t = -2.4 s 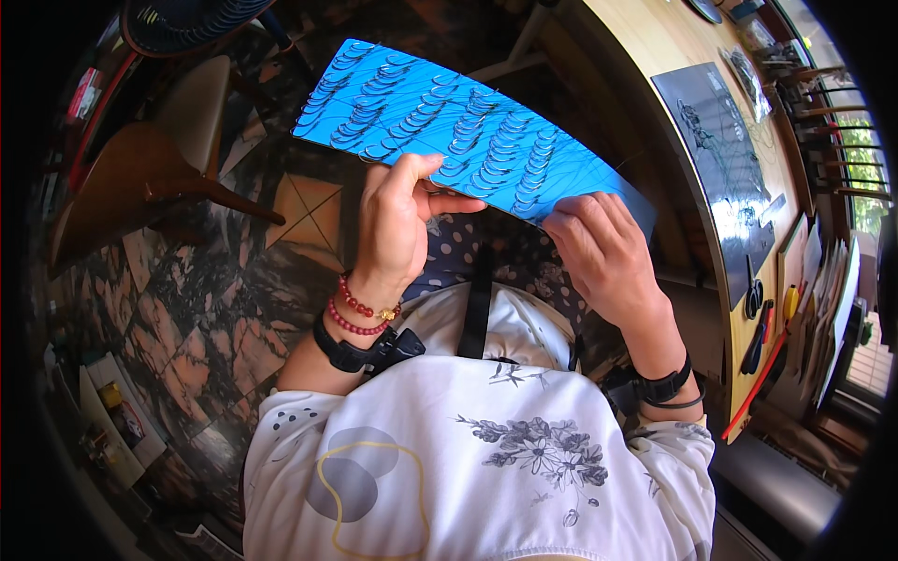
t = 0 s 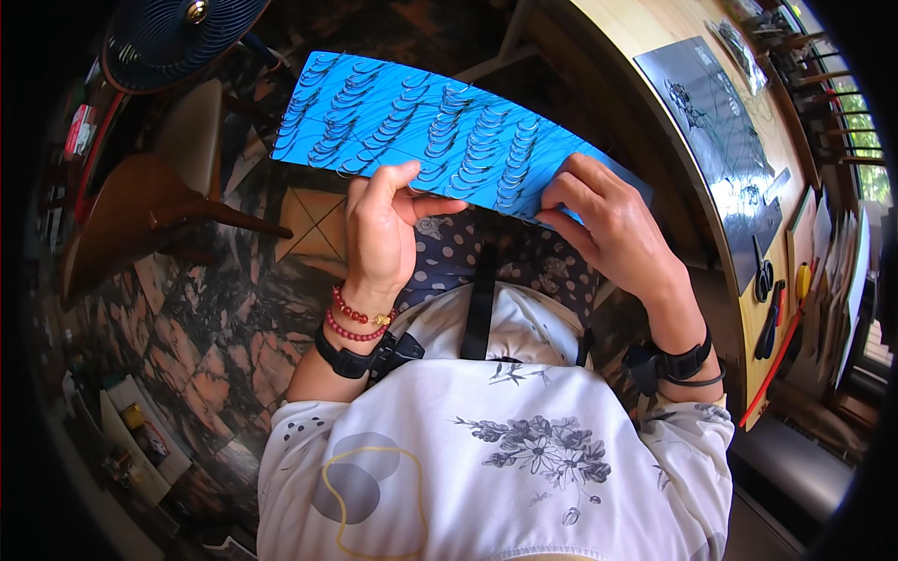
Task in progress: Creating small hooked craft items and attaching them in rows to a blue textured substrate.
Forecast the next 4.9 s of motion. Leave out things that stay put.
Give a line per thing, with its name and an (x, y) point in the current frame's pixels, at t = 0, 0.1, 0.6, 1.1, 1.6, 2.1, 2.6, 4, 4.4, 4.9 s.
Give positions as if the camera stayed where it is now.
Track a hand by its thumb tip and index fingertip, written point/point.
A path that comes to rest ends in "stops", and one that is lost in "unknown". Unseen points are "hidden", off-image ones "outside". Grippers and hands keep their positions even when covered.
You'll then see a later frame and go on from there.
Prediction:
blue rectangular board with rows of hooks: (457, 137) (458, 139) (453, 141) (454, 141) (489, 156) (509, 129) (504, 136) (508, 142) (506, 144) (496, 123)
left hand: (406, 162)/(437, 155) (406, 163)/(438, 154) (406, 166)/(435, 160) (406, 165)/(434, 157) (399, 116)/(428, 112) (468, 165)/(488, 158) (481, 173)/(487, 159) (452, 134)/(477, 139) (461, 138)/(483, 137) (465, 135)/(486, 137)
right hand: (553, 217)/(560, 205) (553, 217)/(560, 205) (548, 220)/(559, 208) (549, 220)/(559, 210) (573, 167)/(573, 163) (567, 157)/(554, 163) (557, 155)/(545, 161) (558, 161)/(542, 168) (556, 162)/(559, 154) (521, 201)/(531, 193)

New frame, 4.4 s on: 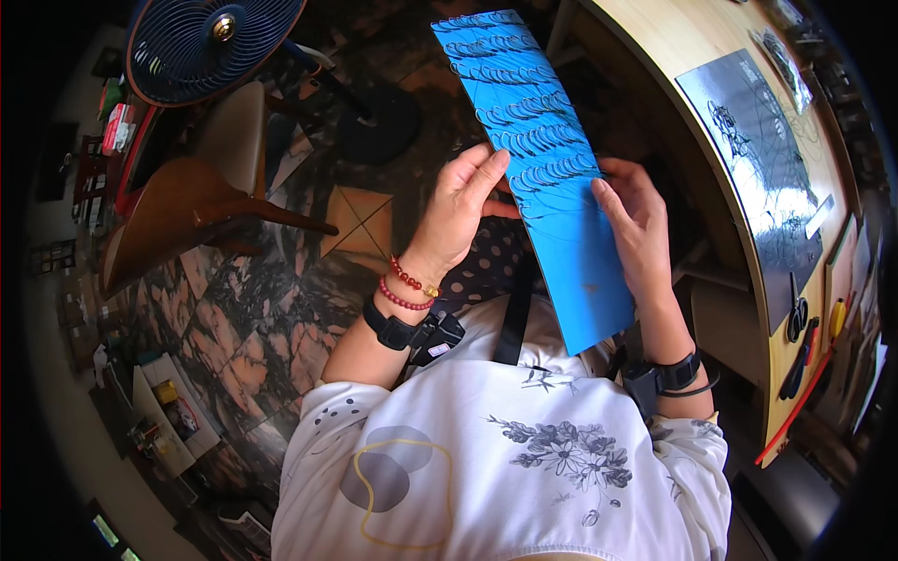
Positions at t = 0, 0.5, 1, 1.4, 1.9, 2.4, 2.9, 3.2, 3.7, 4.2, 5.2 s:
blue rectangular board with rows of hooks: (547, 160) (536, 140) (525, 137) (528, 133) (523, 125) (523, 129) (528, 135) (533, 137) (517, 135) (519, 142) (527, 145)
left hand: (503, 153)/(525, 152) (505, 151)/(526, 153) (504, 156)/(523, 154) (509, 155)/(525, 156) (514, 160)/(528, 152) (513, 160)/(526, 160) (514, 163)/(526, 165) (517, 165)/(528, 169) (489, 152)/(501, 154) (490, 172)/(503, 162) (501, 180)/(514, 168)
right hand: (596, 180)/(600, 172) (558, 218)/(568, 211) (557, 218)/(569, 212) (556, 218)/(563, 210) (553, 215)/(556, 201) (553, 217)/(550, 203) (549, 227)/(551, 215) (551, 231)/(553, 219) (605, 184)/(615, 158) (609, 192)/(617, 170) (720, 117)/(724, 117)

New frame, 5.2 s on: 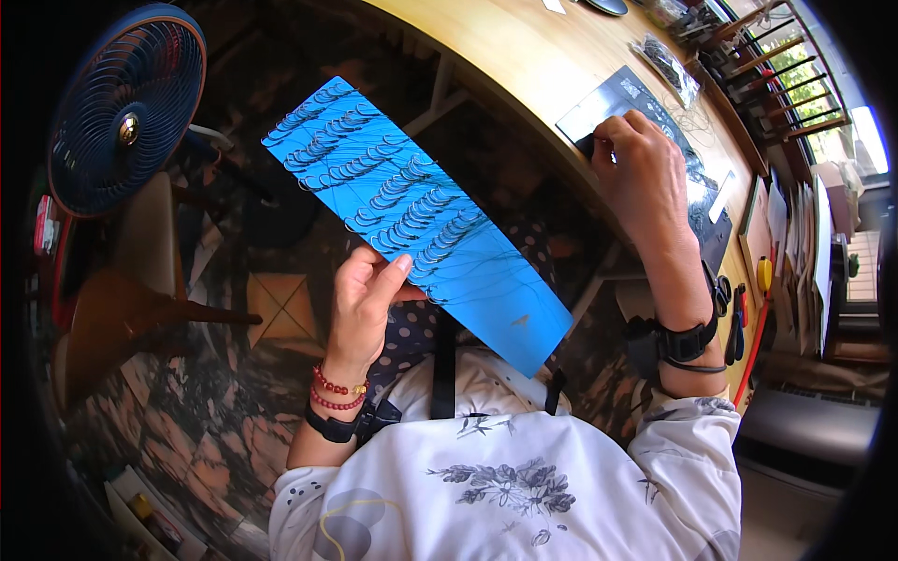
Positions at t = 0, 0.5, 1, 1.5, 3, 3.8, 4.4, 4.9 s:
blue rectangular board with rows of hooks: (421, 219) (414, 209) (416, 195) (415, 194) (413, 201) (413, 203) (415, 210) (415, 210)
fish hook with dark line: (613, 157) (596, 199) (462, 278) (456, 276) (446, 270) hidden hidden hidden
left hand: (402, 259)/(413, 243) (402, 245)/(412, 235) (420, 241)/(428, 223) (423, 242)/(430, 224) (417, 244)/(425, 229) (403, 235)/(410, 223) (399, 245)/(407, 233) (401, 244)/(409, 231)
right hand: (604, 143)/(609, 141) (605, 178)/(608, 177) (481, 273)/(481, 271) (471, 271)/(471, 273) (474, 284)/(452, 266) (584, 194)/(583, 188) (621, 144)/(625, 133) (619, 132)/(618, 124)

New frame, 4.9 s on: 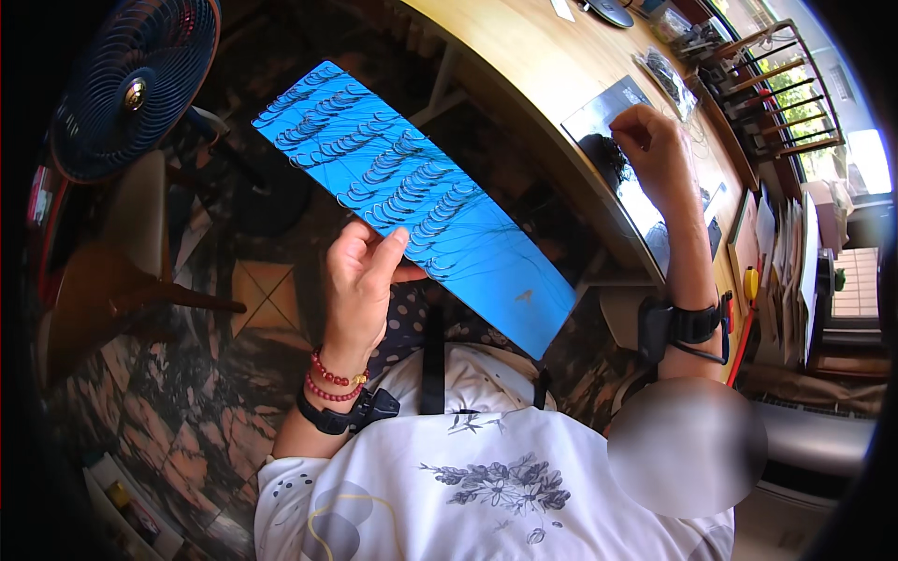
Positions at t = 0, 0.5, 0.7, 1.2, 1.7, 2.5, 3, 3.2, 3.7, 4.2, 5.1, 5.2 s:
blue rectangular board with rows of hooks: (417, 198) (420, 201) (420, 201) (424, 206) (422, 207) (411, 183) (409, 180) (407, 184) (400, 186) (410, 178) (425, 203) (424, 203)
fish hook with dark line: hidden (613, 141) (624, 133) (626, 132) (650, 117) (457, 267) (451, 261) (449, 263) (449, 260) hidden hidden hidden
left hand: (400, 230)/(408, 219) (405, 232)/(414, 220) (406, 233)/(414, 222) (409, 232)/(417, 229) (403, 236)/(413, 222) (417, 230)/(423, 214) (417, 229)/(423, 216) (418, 231)/(423, 218) (412, 233)/(417, 224) (411, 239)/(415, 218) (424, 247)/(426, 234) (422, 246)/(425, 232)
right hand: (618, 137)/(618, 129) (620, 140)/(622, 135) (628, 131)/(631, 128) (632, 128)/(632, 126) (658, 121)/(659, 120) (474, 264)/(474, 262) (468, 267)/(466, 254) (470, 267)/(463, 259) (469, 274)/(459, 255) (527, 226)/(532, 220) (623, 127)/(628, 123) (629, 133)/(633, 129)

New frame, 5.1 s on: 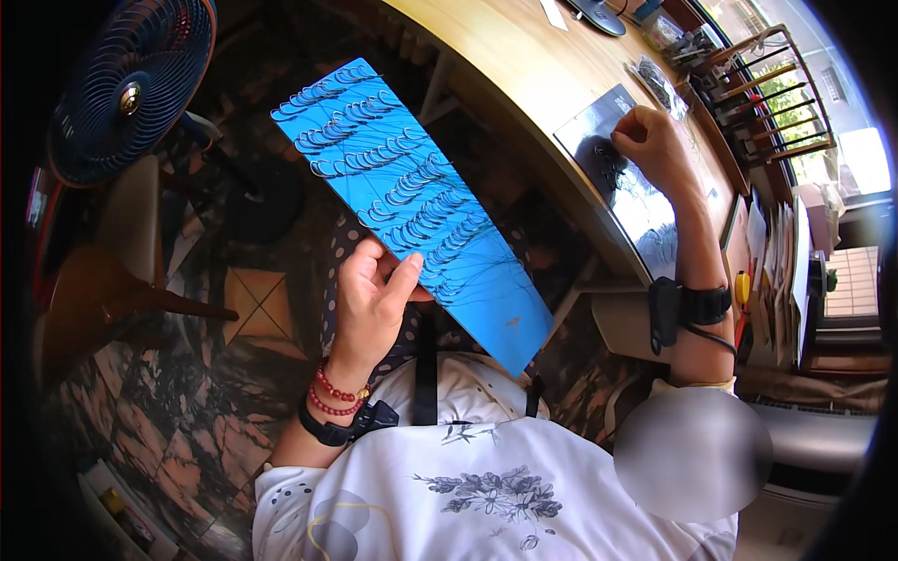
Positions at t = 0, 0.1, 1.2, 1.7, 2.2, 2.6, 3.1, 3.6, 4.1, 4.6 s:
blue rectangular board with rows of hooks: (421, 212) (420, 212) (419, 215) (418, 203) (417, 195) (413, 196) (409, 197) (408, 200) (404, 200) (426, 199)
fish hook with dark line: hidden hidden (628, 152) (532, 229) (460, 275) (455, 276) (453, 271) (456, 277) (454, 277) hidden
right hand: (616, 136)/(620, 132) (622, 142)/(625, 138) (638, 152)/(637, 145) (550, 234)/(551, 229) (481, 269)/(483, 271) (476, 271)/(471, 269) (473, 272)/(470, 267) (475, 273)/(484, 264) (471, 275)/(476, 266) (618, 154)/(624, 150)

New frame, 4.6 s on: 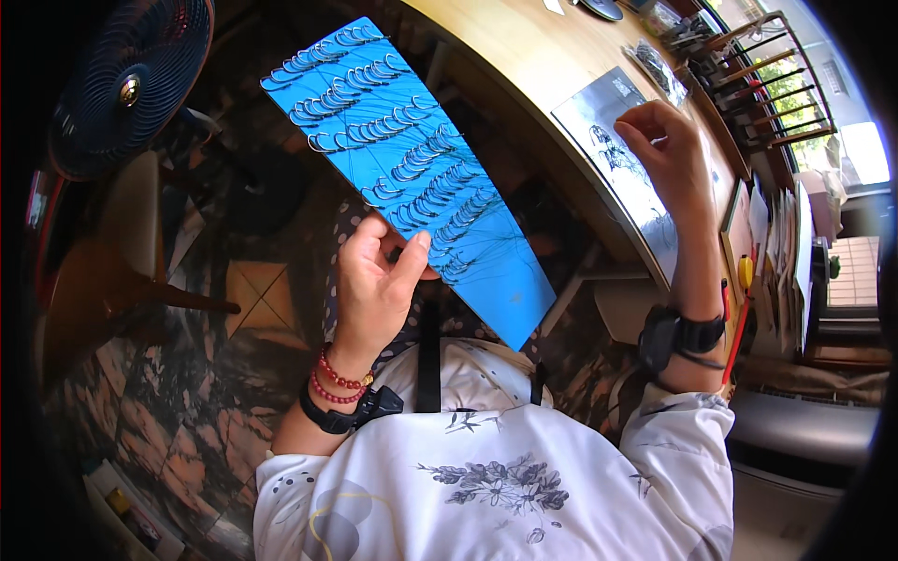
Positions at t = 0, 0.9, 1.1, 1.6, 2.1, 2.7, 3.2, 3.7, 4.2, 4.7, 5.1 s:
blue rectangular board with rows of hooks: (422, 178) (423, 188) stops
fish hook with dark line: hidden hidden hidden hidden (610, 113) (637, 107) (470, 262) (464, 259) (457, 251) stops
right hand: (616, 132)/(622, 129) (615, 112)/(611, 107) (627, 98)/(629, 92) (623, 111)/(611, 99) (619, 114)/(618, 108) (638, 115)/(641, 105) (489, 260)/(489, 255) (488, 257)/(483, 254) (482, 256)/(471, 244) (481, 259)/(468, 245) (481, 267)/(468, 246)

